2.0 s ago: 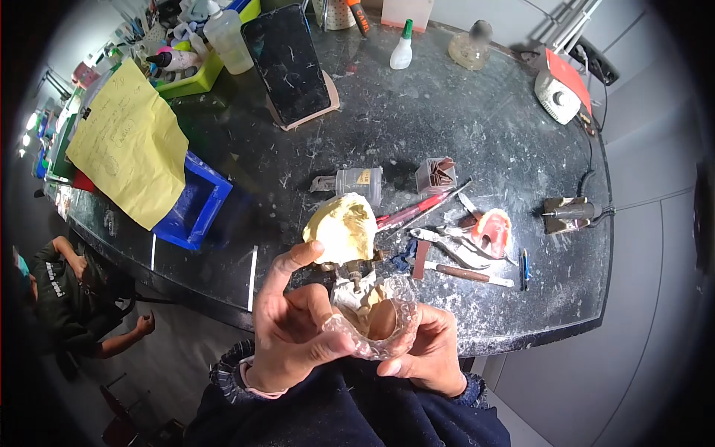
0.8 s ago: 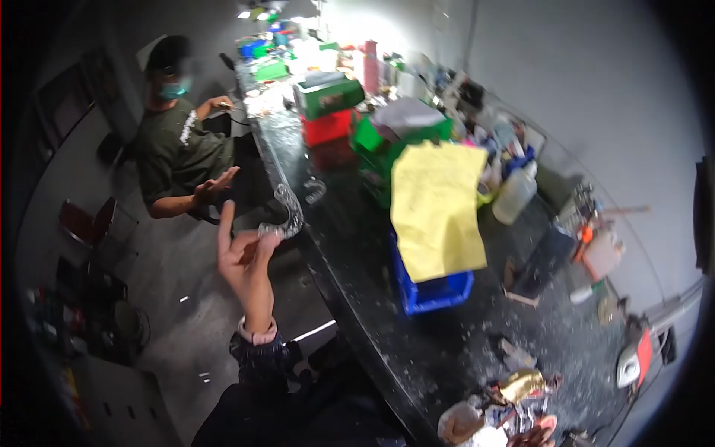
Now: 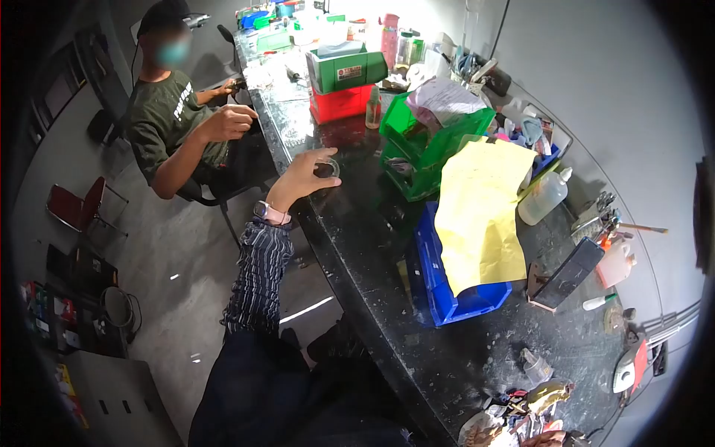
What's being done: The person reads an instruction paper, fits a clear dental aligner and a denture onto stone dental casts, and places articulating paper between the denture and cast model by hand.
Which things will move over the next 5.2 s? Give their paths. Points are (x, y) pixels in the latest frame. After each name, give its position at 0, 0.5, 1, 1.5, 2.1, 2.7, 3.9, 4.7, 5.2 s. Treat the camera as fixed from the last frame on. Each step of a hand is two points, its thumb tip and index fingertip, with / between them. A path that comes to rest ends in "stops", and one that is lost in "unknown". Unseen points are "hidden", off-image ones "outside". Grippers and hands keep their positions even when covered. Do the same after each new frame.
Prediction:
clear dental aligner: (326, 169) (485, 429) (513, 445) (520, 444) outside outside (525, 445) (540, 443) (538, 441)
left hand: (336, 182)/(331, 152) outside/(532, 391) (495, 437)/(525, 380) outside/(538, 385) outside/(526, 430) (489, 443)/outside outside/(560, 428) outside outside
right hand: (522, 421)/(522, 419) (470, 446)/(485, 425) outside/(506, 439) outside/(509, 439) outside outside outside outside (519, 446)/outside

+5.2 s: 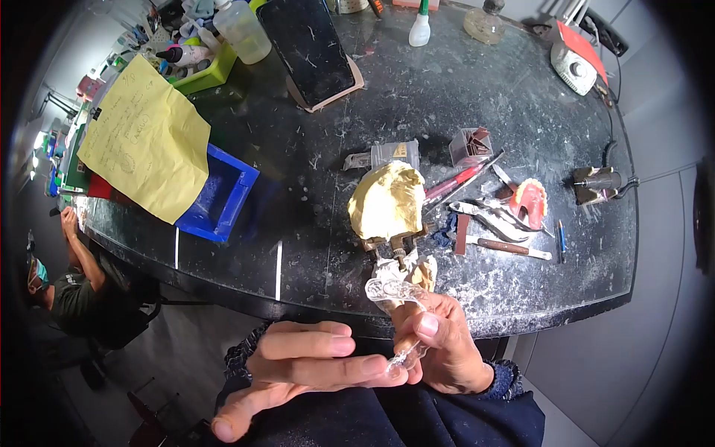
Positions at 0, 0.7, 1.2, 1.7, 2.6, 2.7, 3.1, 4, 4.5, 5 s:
clear dental aligner: (409, 311) (412, 315) (416, 321) (397, 343) (363, 348) (363, 348) (271, 388) hidden hidden hidden
pink upper denture: (530, 202) (530, 202) (530, 202) (530, 202) (530, 202) (530, 202) (530, 202) (530, 202) (531, 201) (538, 237)
left hand: (398, 334)/(211, 396) (400, 352)/(227, 392) (399, 365)/(212, 374) (346, 338)/(162, 345) (336, 365)/(196, 248) (327, 362)/(188, 254) (256, 386)/(158, 249) (103, 227)/(99, 224) (197, 300)/(198, 276) (331, 149)/(397, 169)
right hand: (415, 316)/(415, 335) (416, 328)/(414, 338) (417, 337)/(420, 342) (393, 365)/(402, 361) (362, 379)/(371, 338) (364, 374)/(369, 337) (393, 386)/(399, 320) (552, 316)/(537, 311) (543, 217)/(557, 200) (533, 220)/(539, 202)

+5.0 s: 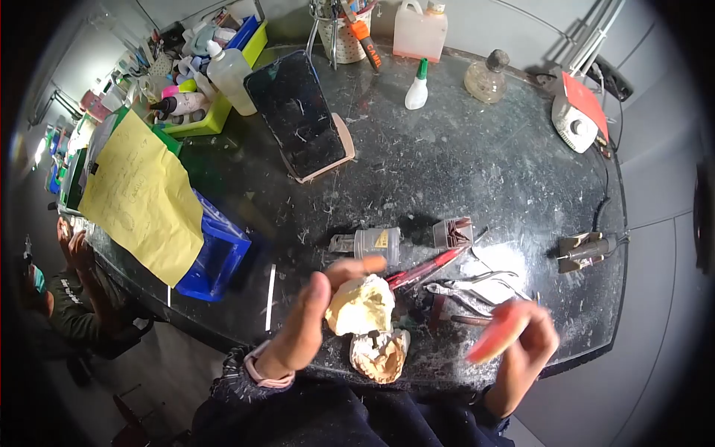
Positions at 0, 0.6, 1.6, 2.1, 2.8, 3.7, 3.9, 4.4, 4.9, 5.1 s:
stone dental casts on hinged articulator: (368, 324) (369, 325) (341, 376) (346, 357) (342, 345) (342, 341) (342, 340) (343, 337) (341, 344) (340, 344)
pink upper denture: (497, 336) (373, 320) (359, 383) (351, 356) (342, 354) (347, 348) (347, 348) (347, 346) (347, 355) (346, 355)
round clear plastic jar: (378, 244) (378, 244) (378, 244) (378, 240) (462, 157) stops
small clear articulating paper case: (344, 242) (344, 242) (344, 242) (352, 249) (476, 154) (475, 166) (487, 156) (519, 145) stops
left hand: (311, 271)/(375, 268) (370, 337)/(398, 299) (351, 387)/(355, 338) (349, 370)/(340, 310) (346, 352)/(345, 336) (339, 341)/(338, 337) (337, 341)/(345, 338) (340, 342)/(347, 332) (353, 355)/(338, 304) (354, 357)/(339, 304)
right hand: (497, 319)/(506, 303) (449, 304)/(462, 280) (462, 312)/(454, 280) (391, 260)/(375, 209) (471, 171)/(482, 133) (497, 162)/(494, 145) (515, 155)/(516, 131) (466, 177)/(471, 153) (469, 181)/(465, 159) (466, 173)/(466, 149)

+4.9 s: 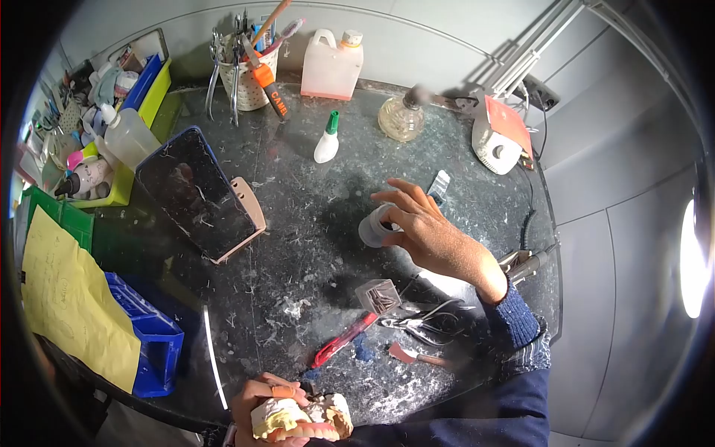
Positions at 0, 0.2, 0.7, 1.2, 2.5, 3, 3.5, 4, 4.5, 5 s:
stone dental casts on hinged articulator: (299, 415) (299, 414) (299, 413) (309, 408) (310, 404) (310, 406) (304, 413) (318, 416) (319, 420) (313, 419)
pink upper denture: (311, 431) (310, 431) (309, 433) hidden hidden hidden (300, 433) (332, 423) (333, 426) (338, 439)
blue articulating paper scraps: (387, 219) (388, 219) (424, 217) (394, 249) stops
blue articulating paper strip: hidden hidden hidden hidden hidden (433, 264) (429, 345) (418, 390) (397, 405) (349, 423)
left hand: (317, 431)/(286, 390) (318, 432)/(287, 390) (315, 429)/(287, 396) (308, 408)/(283, 386) (302, 406)/(276, 390) (321, 428)/(278, 387) (328, 433)/(285, 390) (337, 428)/(295, 390) (332, 428)/(322, 427) outside/(327, 443)
right hand: (390, 241)/(383, 219) (387, 236)/(385, 210) (419, 235)/(413, 215) (404, 224)/(402, 207) (434, 213)/(433, 204) (440, 257)/(434, 246) (443, 344)/(438, 339) (416, 389)/(415, 382) (391, 404)/(397, 394) (346, 420)/(346, 410)

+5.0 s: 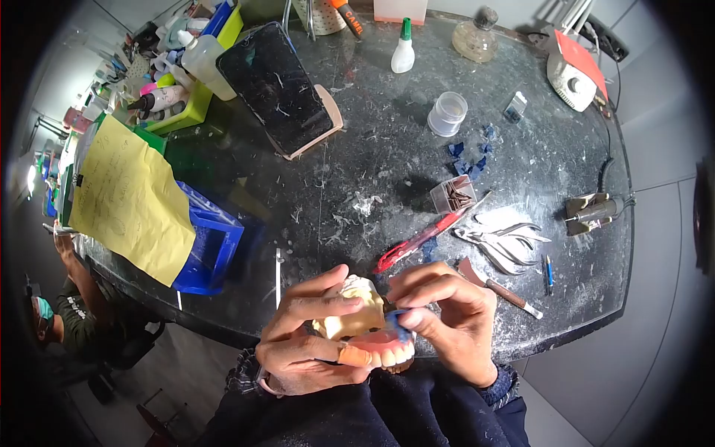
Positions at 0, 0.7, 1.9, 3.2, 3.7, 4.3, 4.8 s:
stone dental casts on hinged articulator: (357, 317) (348, 315) (334, 310) (390, 375) (399, 372) (399, 365) (402, 371)
pink upper denture: (380, 349) (362, 356) (328, 331) (396, 412) (402, 407) stops
blue articulating paper strip: (398, 324) (352, 310) hidden hidden hidden hidden hidden
left hand: (379, 364)/(365, 350) (370, 354)/(354, 356) (300, 345)/(345, 270) (376, 420)/(406, 367) (387, 418)/(405, 373) (395, 410)/(414, 373) (391, 419)/(421, 368)
right hand: (396, 320)/(399, 305) (366, 322)/(369, 301) (346, 331)/(334, 291) (418, 412)/(394, 371) (430, 413)/(402, 369) (423, 393)/(399, 364) (416, 398)/(402, 365)

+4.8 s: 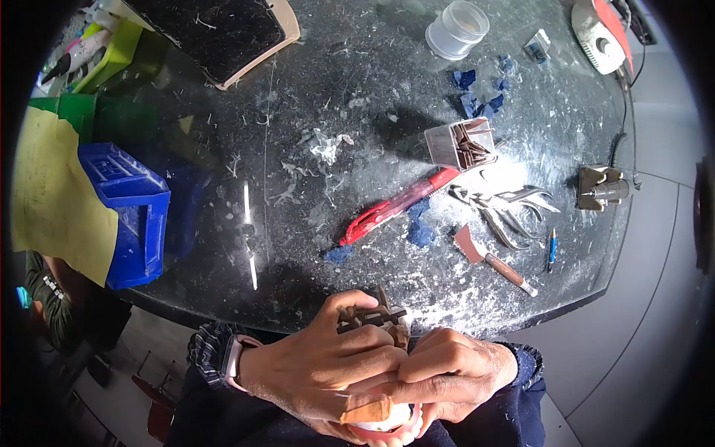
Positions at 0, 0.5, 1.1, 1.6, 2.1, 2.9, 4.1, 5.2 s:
stone dental casts on hinged articulator: (382, 389) (351, 335) (357, 338) (352, 339) (350, 347) (354, 365) (354, 358) (385, 388)
pink upper denture: (387, 432) (353, 365) (356, 369) (354, 368) (354, 369) (344, 305) (358, 388) (400, 429)
blue articulating paper strip: hidden (399, 339) (401, 341) (401, 342) (401, 344) hidden (396, 358) hidden
left hand: (371, 439)/(406, 384) (350, 388)/(320, 236) (359, 390)/(312, 216) (349, 394)/(352, 279) (349, 406)/(391, 354) (324, 364)/(339, 215) (336, 425)/(364, 282) (386, 413)/(428, 390)
right hand: (401, 424)/(383, 391) (403, 419)/(350, 291) (414, 421)/(351, 298) (417, 425)/(352, 300) (401, 407)/(348, 302) (370, 355)/(345, 254) (412, 426)/(340, 322) (418, 426)/(395, 399)

